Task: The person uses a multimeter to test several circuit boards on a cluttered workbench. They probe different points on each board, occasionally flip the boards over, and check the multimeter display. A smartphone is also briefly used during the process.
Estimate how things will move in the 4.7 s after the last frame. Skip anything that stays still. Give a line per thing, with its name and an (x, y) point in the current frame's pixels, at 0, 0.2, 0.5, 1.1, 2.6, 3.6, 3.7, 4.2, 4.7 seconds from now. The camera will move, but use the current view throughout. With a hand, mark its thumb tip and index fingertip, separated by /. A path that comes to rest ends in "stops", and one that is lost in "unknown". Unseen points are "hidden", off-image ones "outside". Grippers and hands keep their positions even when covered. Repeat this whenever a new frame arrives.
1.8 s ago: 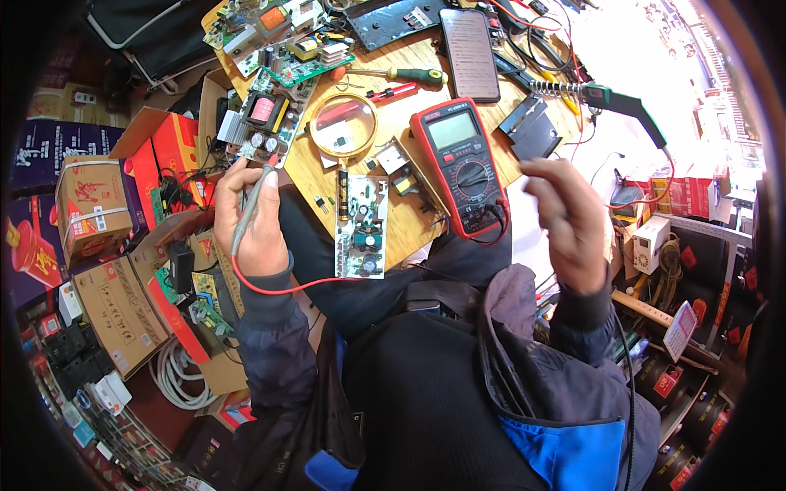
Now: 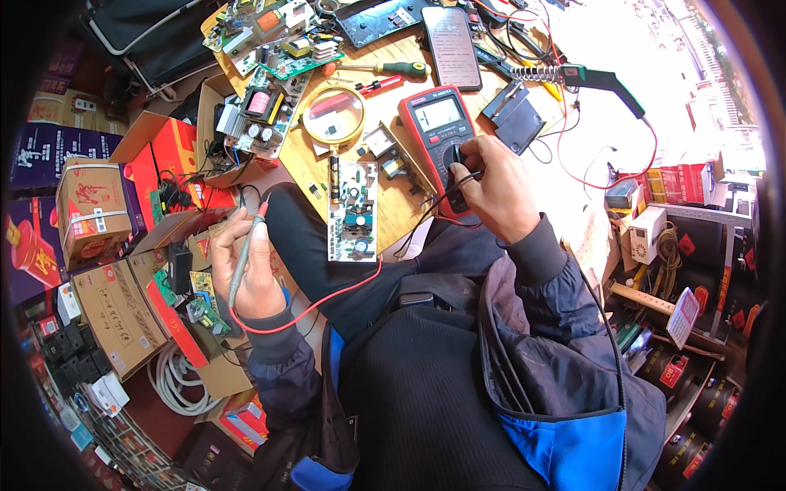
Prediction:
red multimeter probe with grey grip: (246, 249) (245, 251) (243, 254) (242, 252) (278, 161) (283, 153) (283, 154) (275, 154) (274, 153)
black multimeter probe with grey grip: (473, 176) (469, 177) (475, 174) (479, 175) (310, 124) stops
left hand: (255, 230)/(248, 226) (257, 230)/(249, 227) (254, 232)/(247, 228) (254, 230)/(245, 225) (287, 145)/(274, 137) (284, 143)/(274, 132) stops
right hand: (459, 167)/(467, 152) (461, 166)/(462, 149) (468, 167)/(456, 152) (477, 166)/(454, 155) (316, 137)/(310, 118) (310, 137)/(306, 118) stops

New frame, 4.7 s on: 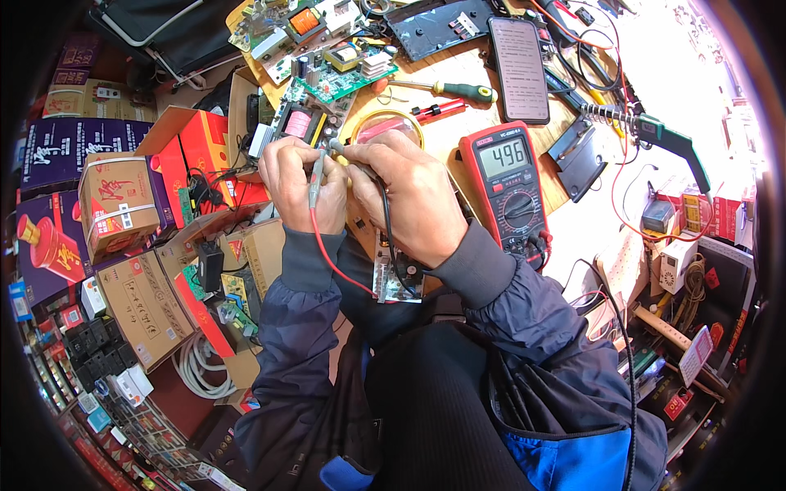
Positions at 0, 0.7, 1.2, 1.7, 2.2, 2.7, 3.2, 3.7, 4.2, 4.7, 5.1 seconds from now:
red multimeter probe with grey grip: (316, 178) (318, 172) (316, 171) (298, 202) (364, 312) (424, 278) (475, 89) (455, 130) (461, 151) (458, 142) (458, 142)
black multimeter probe with grey grip: (356, 161) (358, 159) (357, 156) (373, 173) (398, 272) (434, 269) (485, 86) (465, 114) stops
circuit board with pink transformer: (301, 123) (301, 123) (301, 123) (301, 123) (301, 123) (301, 123) (304, 123) (312, 119) (300, 151) (293, 199) (330, 241)
left hand: (322, 165)/(312, 156) (328, 160)/(315, 153) (324, 161)/(313, 154) (312, 183)/(301, 180) (381, 306)/(366, 286) (398, 326)/(405, 286) (286, 130)/(271, 113) (322, 120)/(294, 88) (298, 154)/(280, 122) (280, 206)/(274, 165) (319, 255)/(301, 217)
right hand: (355, 175)/(353, 157) (358, 168)/(353, 150) (357, 168)/(351, 150) (377, 195)/(366, 173) (442, 320)/(403, 305) (429, 338)/(431, 306) (473, 119)/(472, 99) (465, 152)/(473, 114) (450, 178)/(455, 136) (383, 245)/(382, 197) (362, 316)/(355, 246)

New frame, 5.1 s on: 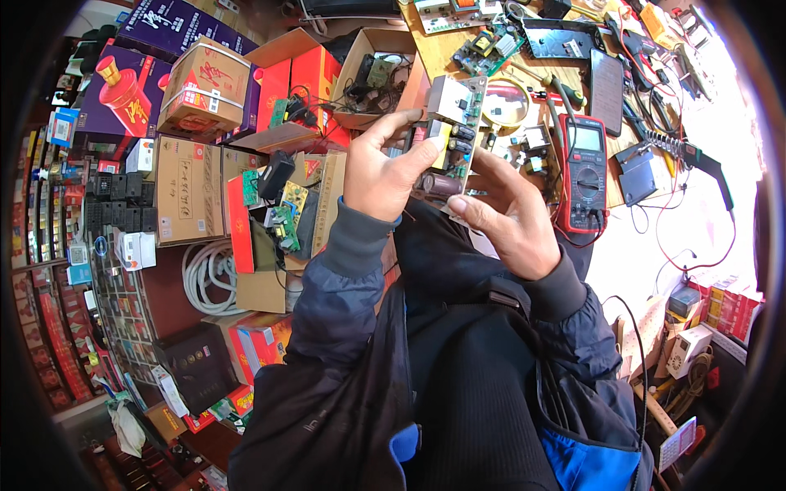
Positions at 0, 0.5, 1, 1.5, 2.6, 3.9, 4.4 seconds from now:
circuit board with pink transformer: (445, 141) (413, 188) (404, 206) (398, 209) (390, 210) (386, 251) (392, 240)
left hand: (436, 142)/(426, 117) (407, 191)/(387, 162) (404, 217)/(382, 186) (386, 216)/(374, 190) (384, 232)/(366, 189) (381, 277)/(351, 241) (386, 266)/(361, 229)
right hand: (456, 199)/(462, 153) (437, 228)/(421, 203) (431, 241)/(417, 224) (422, 244)/(407, 230) (413, 249)/(398, 232) (416, 283)/(398, 268) (416, 283)/(403, 257)

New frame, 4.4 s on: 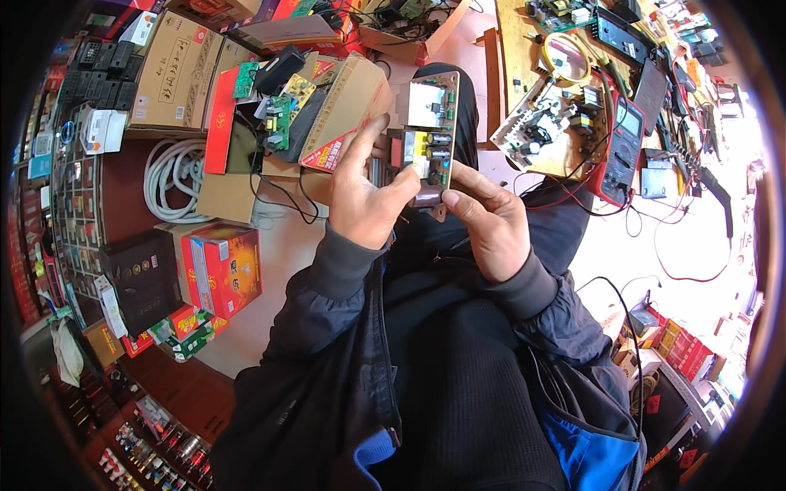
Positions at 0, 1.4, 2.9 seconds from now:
circuit board with pink transformer: (424, 144) (423, 149) (443, 103)
left hand: (411, 170)/(388, 125) (373, 169)/(399, 142) (443, 122)/(438, 82)
right hand: (447, 196)/(436, 163) (455, 220)/(450, 185) (729, 221)/(730, 214)

